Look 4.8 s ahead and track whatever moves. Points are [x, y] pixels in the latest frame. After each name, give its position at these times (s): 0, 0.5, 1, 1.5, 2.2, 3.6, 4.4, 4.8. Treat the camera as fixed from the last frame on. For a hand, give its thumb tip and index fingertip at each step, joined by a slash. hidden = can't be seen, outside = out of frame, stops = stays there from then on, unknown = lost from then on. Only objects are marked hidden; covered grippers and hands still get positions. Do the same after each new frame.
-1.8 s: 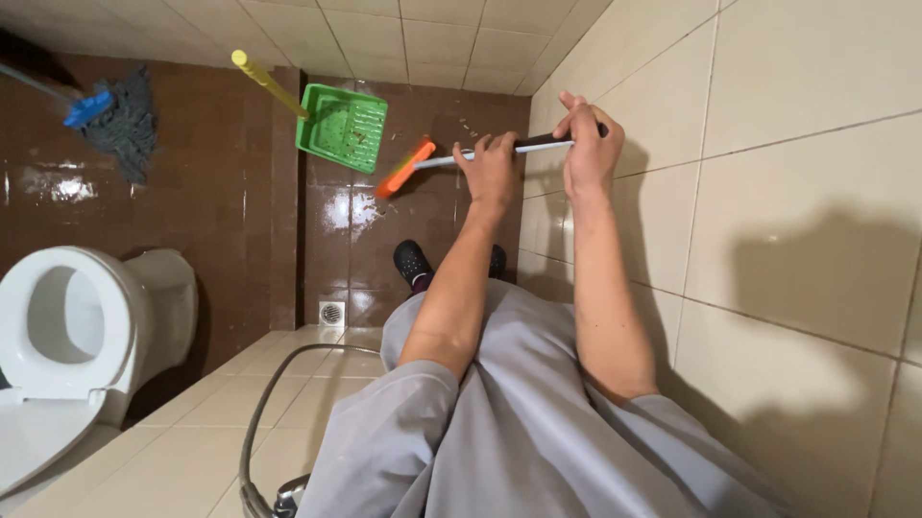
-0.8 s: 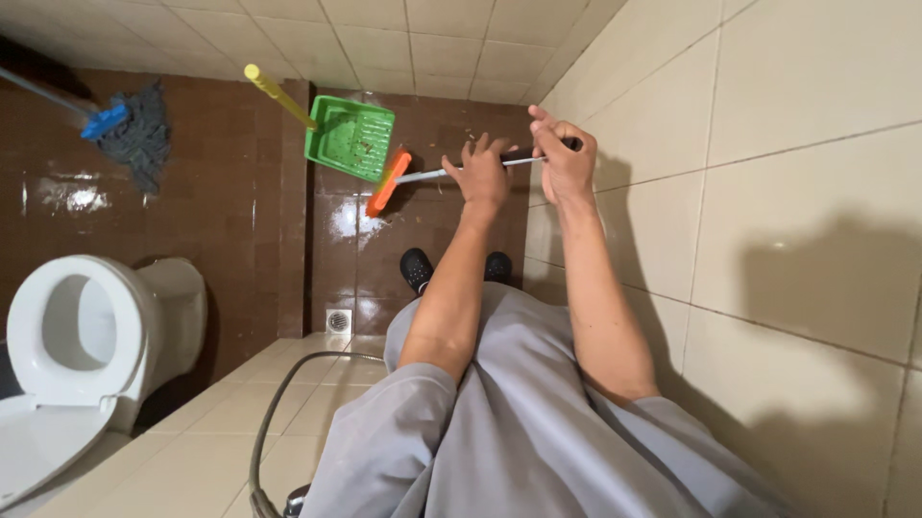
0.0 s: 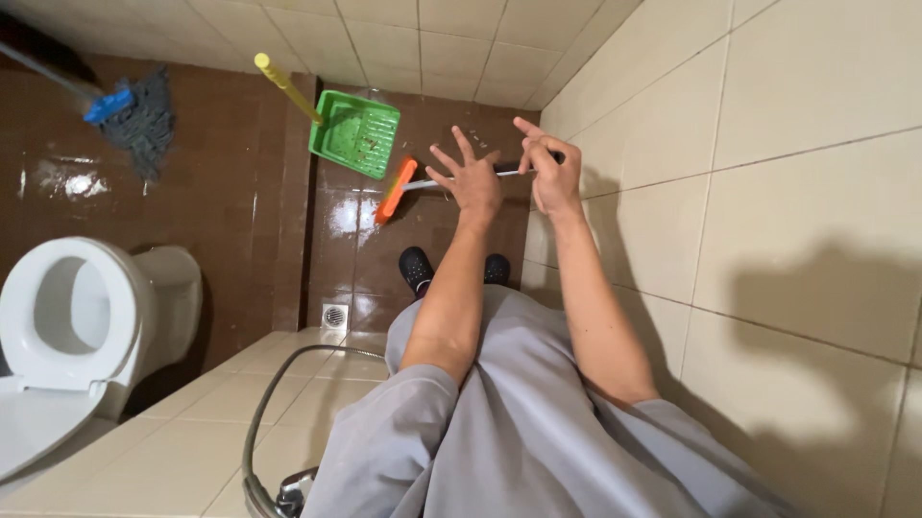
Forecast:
broom with orange head and gray handle: [429, 183] [457, 182] [434, 183] [463, 179] [456, 187] [440, 180] [490, 176] [425, 178]
left hand: [491, 174]/[499, 155] [518, 180]/[528, 165] [495, 178]/[503, 165] [523, 177]/[536, 166] [513, 179]/[521, 165] [494, 174]/[504, 169] [543, 185]/[553, 176] [484, 171]/[493, 164]
right hand: [531, 143]/[529, 166] [578, 149]/[583, 176] [544, 142]/[547, 172] [569, 144]/[575, 171] [552, 148]/[551, 168] [554, 146]/[559, 176] [605, 157]/[600, 183] [544, 135]/[542, 169]

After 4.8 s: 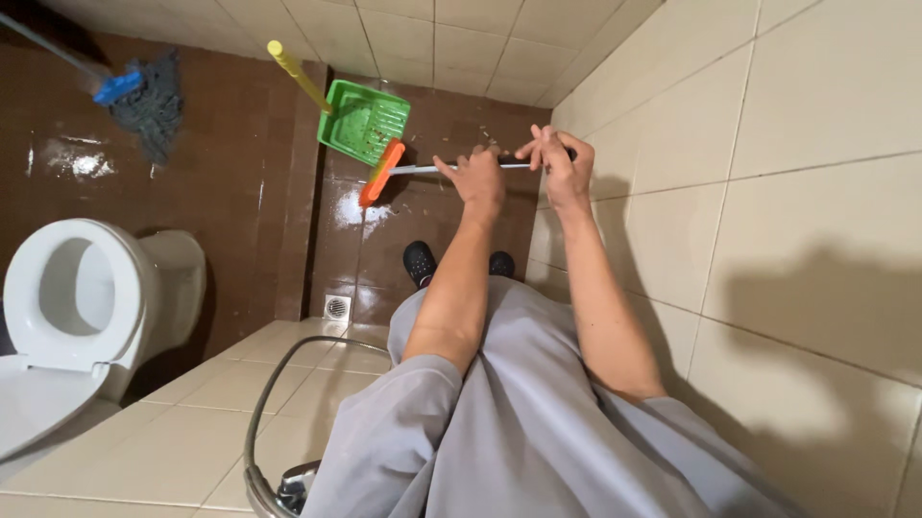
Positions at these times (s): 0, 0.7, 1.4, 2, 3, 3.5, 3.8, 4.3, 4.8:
broom with orange head and gray handle: [429, 170] [474, 176] [438, 176] [507, 177] [450, 155] [475, 145] [436, 158] [474, 146] [488, 146]
left hand: [488, 165]/[498, 158] [528, 181]/[535, 169] [502, 172]/[509, 165] [562, 181]/[564, 178] [506, 168]/[504, 156] [527, 152]/[529, 150] [491, 151]/[488, 155] [523, 157]/[520, 153] [538, 152]/[539, 149]
right hand: [550, 128]/[547, 163] [586, 147]/[582, 181] [562, 143]/[563, 176] [629, 154]/[621, 186] [526, 161]/[529, 184] [551, 156]/[553, 180] [519, 162]/[523, 183] [544, 164]/[548, 185] [567, 164]/[570, 185]

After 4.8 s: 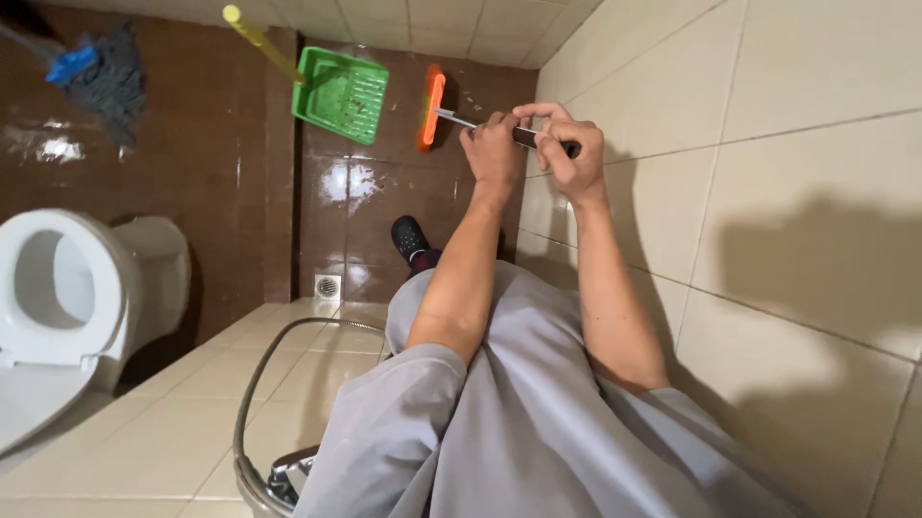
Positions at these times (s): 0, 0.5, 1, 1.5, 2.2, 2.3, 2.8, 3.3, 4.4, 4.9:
broom with orange head and gray handle: [462, 122] [418, 135] [491, 150] [435, 146] [479, 150] [487, 149] [454, 156] [420, 156] [447, 155] [429, 148]
left hand: [517, 125]/[519, 122] [482, 121]/[477, 130] [564, 152]/[564, 143] [504, 147]/[511, 138] [546, 144]/[543, 140] [553, 145]/[549, 142] [515, 154]/[521, 144] [489, 146]/[491, 139] [507, 149]/[518, 141] [494, 140]/[501, 136]
right hand: [545, 140]/[549, 162] [514, 135]/[514, 160] [629, 117]/[611, 145] [581, 113]/[566, 131] [601, 115]/[589, 145] [607, 115]/[594, 146] [568, 118]/[561, 148] [542, 116]/[533, 139] [564, 116]/[555, 142] [552, 115]/[544, 141]

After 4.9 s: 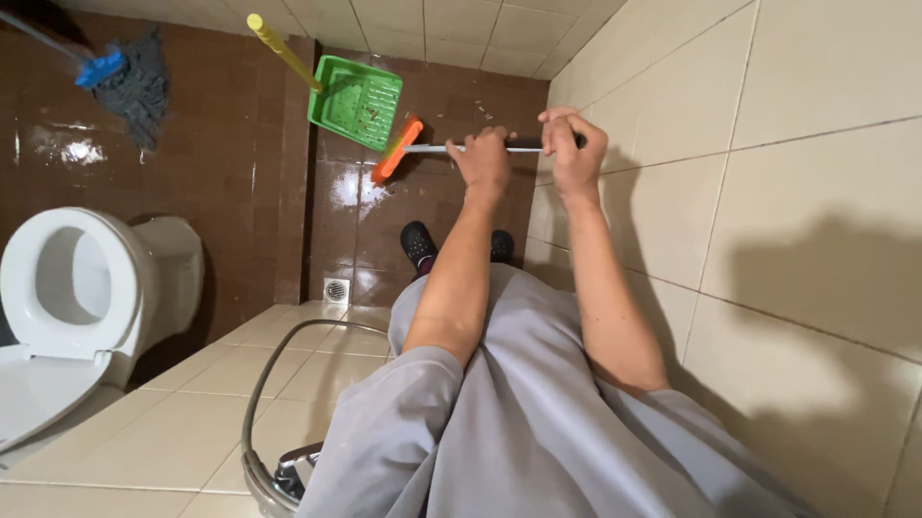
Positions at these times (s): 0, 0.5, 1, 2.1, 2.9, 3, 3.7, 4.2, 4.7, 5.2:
broom with orange head and gray handle: [436, 148] [510, 159] [458, 154] [489, 154] [447, 145] [456, 149] [504, 151] [498, 158] [454, 147] [421, 130]
left hand: [501, 143]/[508, 139] [568, 159]/[572, 155] [519, 146]/[526, 141] [549, 161]/[552, 151] [514, 140]/[514, 139] [524, 142]/[525, 140] [579, 157]/[570, 146] [562, 149]/[560, 138] [512, 133]/[509, 123] [478, 132]/[472, 117]
right hand: [559, 118]/[550, 144] [637, 129]/[624, 153] [573, 119]/[565, 146] [612, 123]/[597, 145] [570, 117]/[562, 147] [577, 122]/[568, 145] [645, 115]/[626, 137] [568, 111]/[570, 139] [509, 96]/[509, 130] [482, 96]/[480, 125]

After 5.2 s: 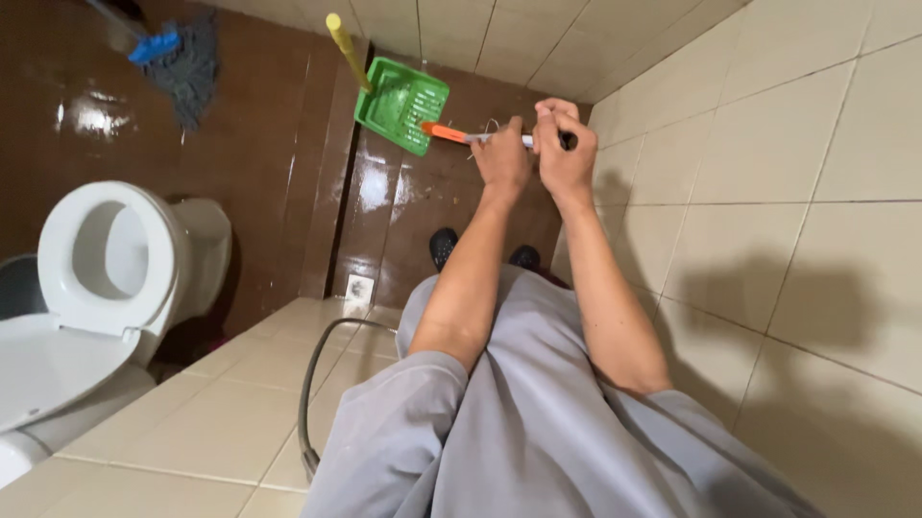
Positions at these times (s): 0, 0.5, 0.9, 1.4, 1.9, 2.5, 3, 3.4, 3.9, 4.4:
broom with orange head and gray handle: [473, 138] [510, 167] [527, 205] [520, 213] [521, 170] [467, 148] [547, 155] [629, 181] [630, 187] [548, 184]
left hand: [525, 144]/[521, 130] [567, 166]/[561, 151] [587, 184]/[575, 178] [581, 183]/[565, 177] [529, 177]/[524, 159] [473, 154]/[467, 139] [544, 166]/[537, 151] [626, 190]/[610, 183] [623, 196]/[614, 187] [549, 185]/[543, 182]
right hand: [543, 111]/[536, 139] [600, 122]/[595, 155] [603, 138]/[603, 162] [596, 129]/[587, 144] [517, 125]/[528, 150] [459, 118]/[466, 131] [567, 119]/[574, 146] [667, 134]/[666, 161] [656, 141]/[659, 164] [545, 140]/[552, 154]

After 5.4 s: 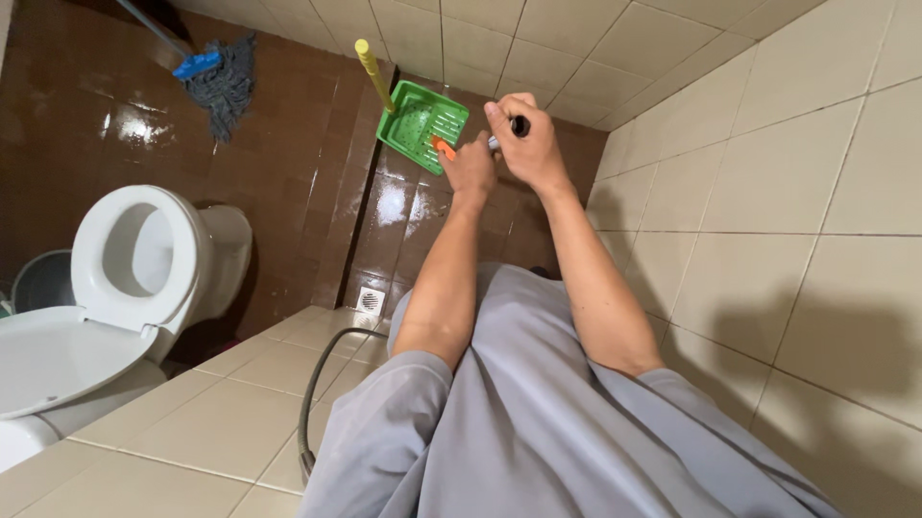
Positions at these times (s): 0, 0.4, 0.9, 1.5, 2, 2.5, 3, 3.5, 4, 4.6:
broom with orange head and gray handle: [493, 144] [544, 144] [646, 188] [672, 190] [620, 176] [548, 156] [540, 145] [628, 164] [657, 194] [585, 188]
left hand: [497, 155]/[488, 145] [541, 154]/[533, 146] [634, 197]/[622, 189] [656, 201]/[649, 191] [607, 185]/[603, 178] [540, 158]/[541, 153] [531, 153]/[530, 147] [617, 175]/[608, 162] [646, 200]/[636, 196] [577, 191]/[573, 185]
right hand: [489, 109]/[496, 124] [568, 112]/[574, 138] [677, 151]/[679, 172] [720, 152]/[715, 177] [646, 129]/[648, 148] [557, 108]/[563, 131] [548, 108]/[552, 125] [666, 128]/[669, 154] [685, 156]/[691, 177] [598, 155]/[606, 175]

